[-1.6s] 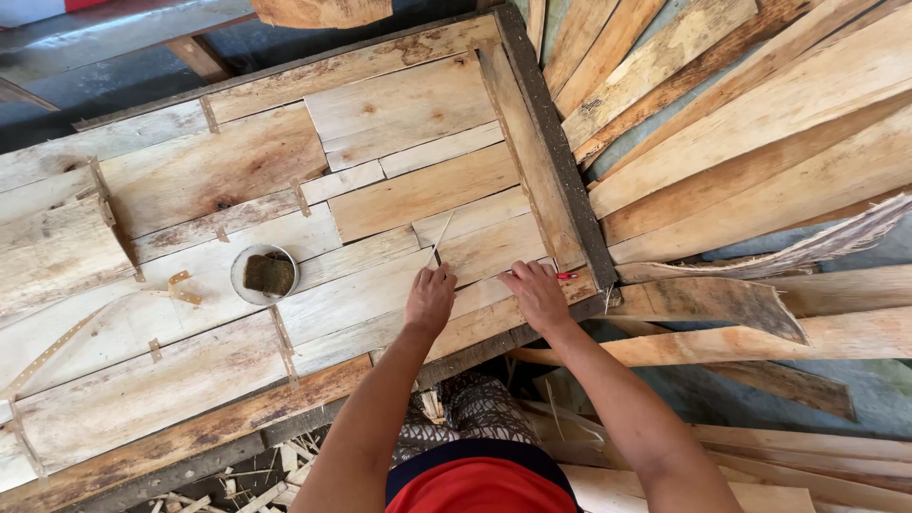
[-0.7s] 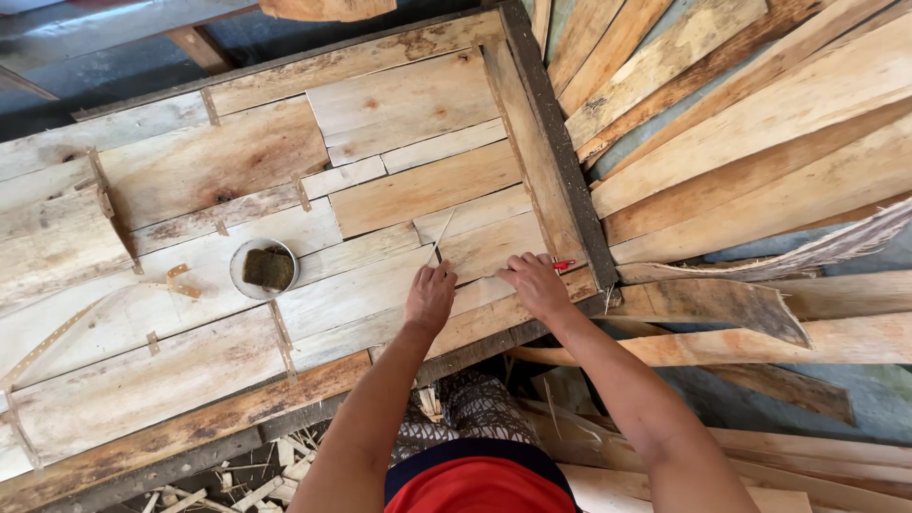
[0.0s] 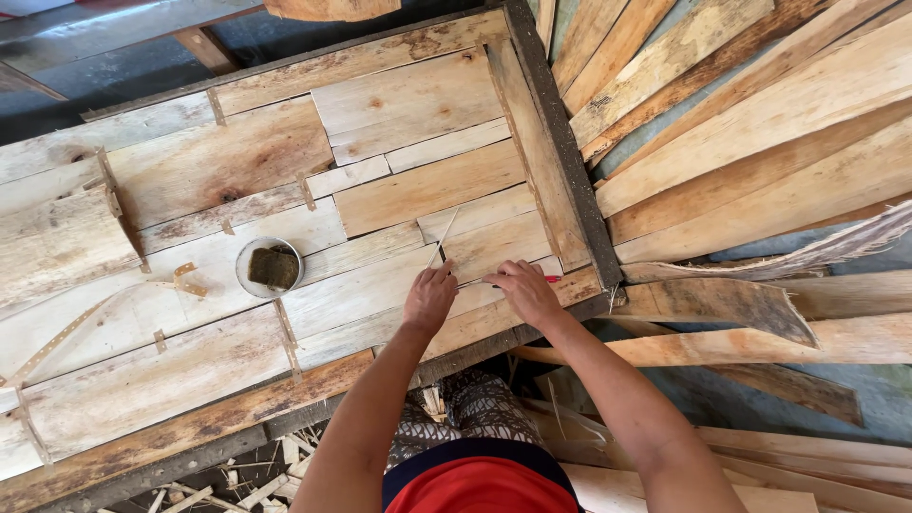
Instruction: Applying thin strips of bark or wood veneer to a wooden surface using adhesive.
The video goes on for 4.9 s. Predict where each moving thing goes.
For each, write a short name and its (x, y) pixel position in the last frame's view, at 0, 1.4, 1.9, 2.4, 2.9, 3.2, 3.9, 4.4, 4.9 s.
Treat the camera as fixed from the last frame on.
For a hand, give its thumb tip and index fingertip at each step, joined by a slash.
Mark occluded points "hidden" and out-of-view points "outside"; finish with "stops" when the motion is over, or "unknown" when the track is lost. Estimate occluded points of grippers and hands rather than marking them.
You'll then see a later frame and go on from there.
red utility knife: (550, 279) (398, 297) stops
brown paper tape strip: hidden (566, 257) (567, 241) (560, 241) (557, 243) (561, 241) (566, 237) (570, 256) (563, 276)
left hand: (455, 294)/(452, 286) (492, 272)/(498, 247) (503, 256)/(515, 228) (517, 261)/(519, 228) (520, 249)/(518, 227) (504, 259)/(530, 234) (523, 252)/(535, 235) stops
right hand: (503, 289)/(486, 279) (558, 259)/(565, 251) (555, 257)/(564, 255) (562, 259)/(565, 252) (545, 271)/(557, 266) (549, 263)/(560, 263) (561, 239)/(568, 238) (568, 257)/(569, 262) (570, 286)/(579, 280)

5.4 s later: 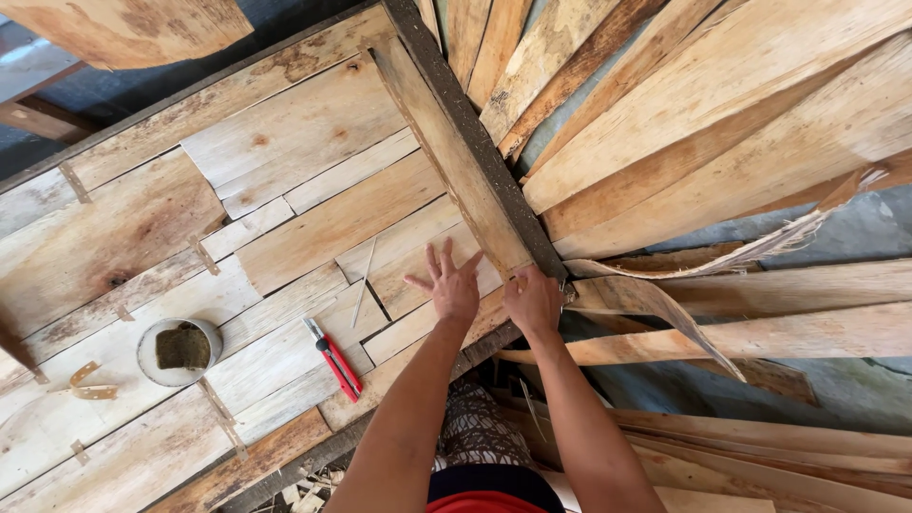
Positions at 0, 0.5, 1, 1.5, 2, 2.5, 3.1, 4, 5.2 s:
right hand: (515, 282)/(516, 274) (507, 273)/(514, 269) (500, 279)/(505, 281) (496, 281)/(507, 274) (499, 277)/(507, 272) (511, 271)/(511, 275) (500, 281)/(505, 275) (515, 288)/(522, 282) (515, 291)/(523, 292)

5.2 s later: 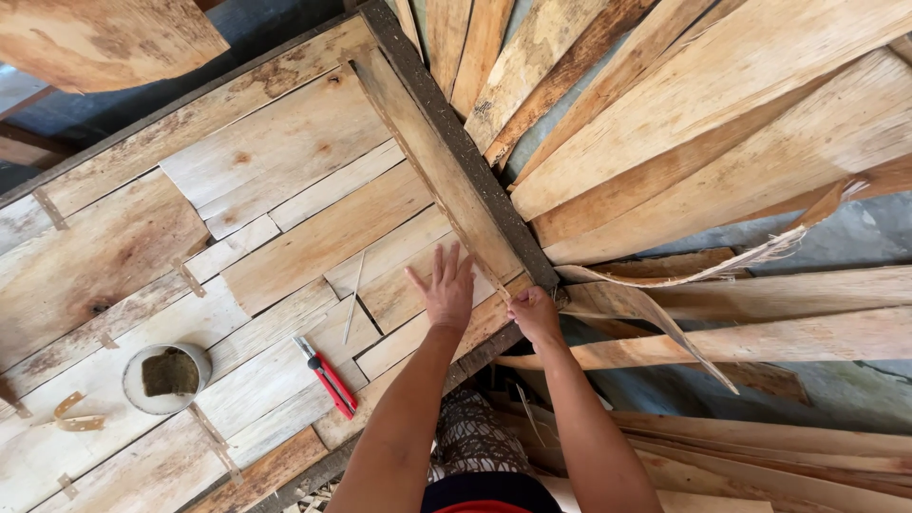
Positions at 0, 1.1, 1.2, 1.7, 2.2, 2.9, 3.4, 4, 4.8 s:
left hand: (471, 273)/(471, 253) (468, 278)/(483, 251) (465, 279)/(484, 253) (474, 275)/(479, 257) (459, 285)/(487, 257) (468, 304)/(499, 280) (470, 303)/(495, 274) (466, 305)/(499, 289) (477, 303)/(503, 288)

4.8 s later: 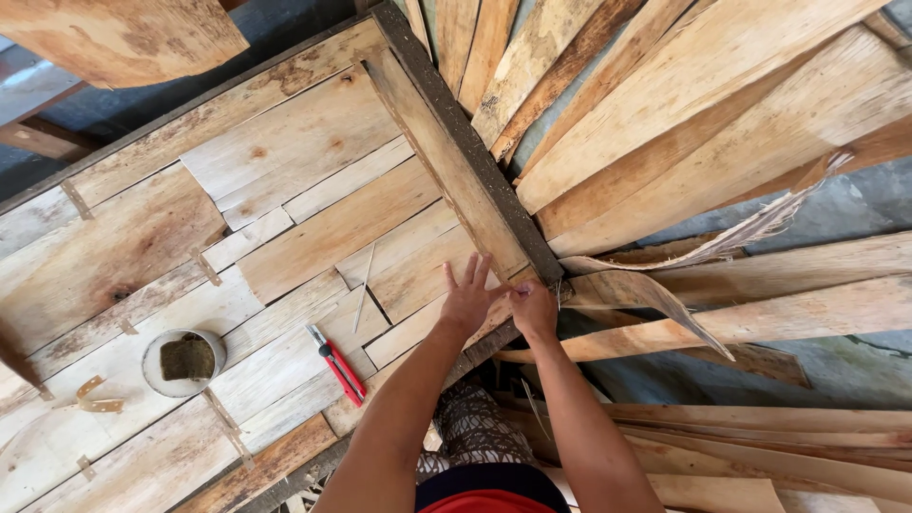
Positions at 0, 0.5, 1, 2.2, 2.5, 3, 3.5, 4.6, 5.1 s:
brown paper tape strip: (510, 288) (510, 289) (521, 297) (516, 288) (516, 286) (512, 304) (399, 338) (222, 345) (226, 365)
left hand: (484, 299)/(509, 284) (486, 304)/(509, 282) (482, 301)/(506, 273) (482, 305)/(476, 237) (484, 305)/(472, 235) (474, 298)/(456, 254) (398, 353)/(404, 356) (224, 361)/(199, 359) (224, 381)/(202, 365)
right hand: (508, 290)/(515, 291) (510, 292)/(513, 291) (513, 296)/(520, 291) (515, 288)/(524, 278) (514, 290)/(524, 279) (520, 295)/(526, 283) (402, 333)/(403, 318) (223, 356)/(253, 324) (234, 335)/(264, 315)

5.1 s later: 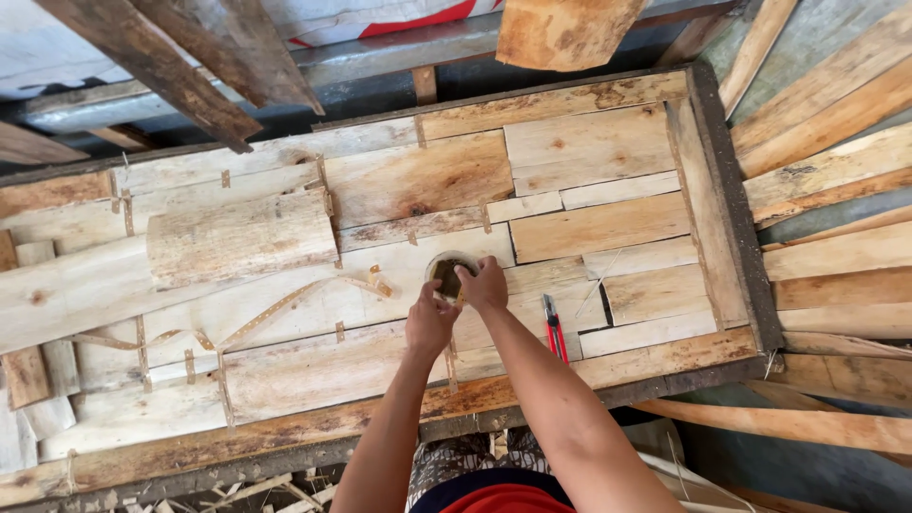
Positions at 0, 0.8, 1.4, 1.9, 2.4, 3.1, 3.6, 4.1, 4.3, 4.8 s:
brown paper tape strip: (449, 295) (610, 320) (690, 333) (724, 324) (733, 321) (731, 318) (730, 319) (728, 316) (733, 315) (726, 318)
left hand: (457, 307)/(439, 287) (601, 314)/(593, 314) (687, 325)/(675, 324) (719, 310)/(707, 304) (722, 309)/(708, 302) (719, 307)/(707, 297) (716, 307)/(705, 299) (715, 305)/(702, 300) (724, 308)/(709, 300) (715, 327)/(715, 321)
right hand: (456, 273)/(481, 267) (627, 311)/(625, 311) (694, 334)/(694, 331) (735, 327)/(737, 326) (744, 322)/(747, 324) (727, 343)/(741, 315) (720, 348)/(743, 325) (712, 337)/(735, 318) (714, 336)/(740, 315) (705, 334)/(735, 312)

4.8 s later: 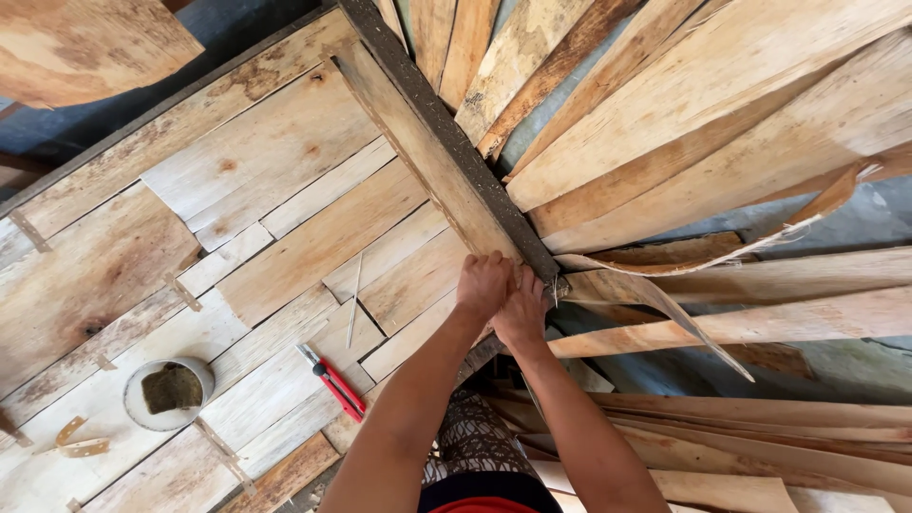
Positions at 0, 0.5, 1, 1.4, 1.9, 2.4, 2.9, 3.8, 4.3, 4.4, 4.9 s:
short brown paper tape piece: hidden (466, 295) (412, 324) (318, 372) (198, 385) (208, 353) (213, 349) (214, 347) (212, 344) (212, 344) (267, 354)
left hand: (503, 279)/(503, 272) (468, 301)/(471, 293) (412, 331)/(416, 324) (316, 365)/(312, 357) (198, 388)/(204, 382) (195, 368)/(181, 360) (202, 361)/(195, 353) (208, 359)/(196, 346) (205, 358)/(197, 349) (201, 360)/(197, 350) (248, 363)/(249, 354)
right hand: (490, 295)/(510, 259) (500, 295)/(520, 262) (438, 310)/(435, 296) (315, 369)/(320, 366) (187, 389)/(178, 352) (220, 358)/(227, 318) (207, 353)/(219, 324) (210, 357)/(227, 331) (219, 344)/(227, 334) (220, 339)/(228, 334) (288, 339)/(288, 328)

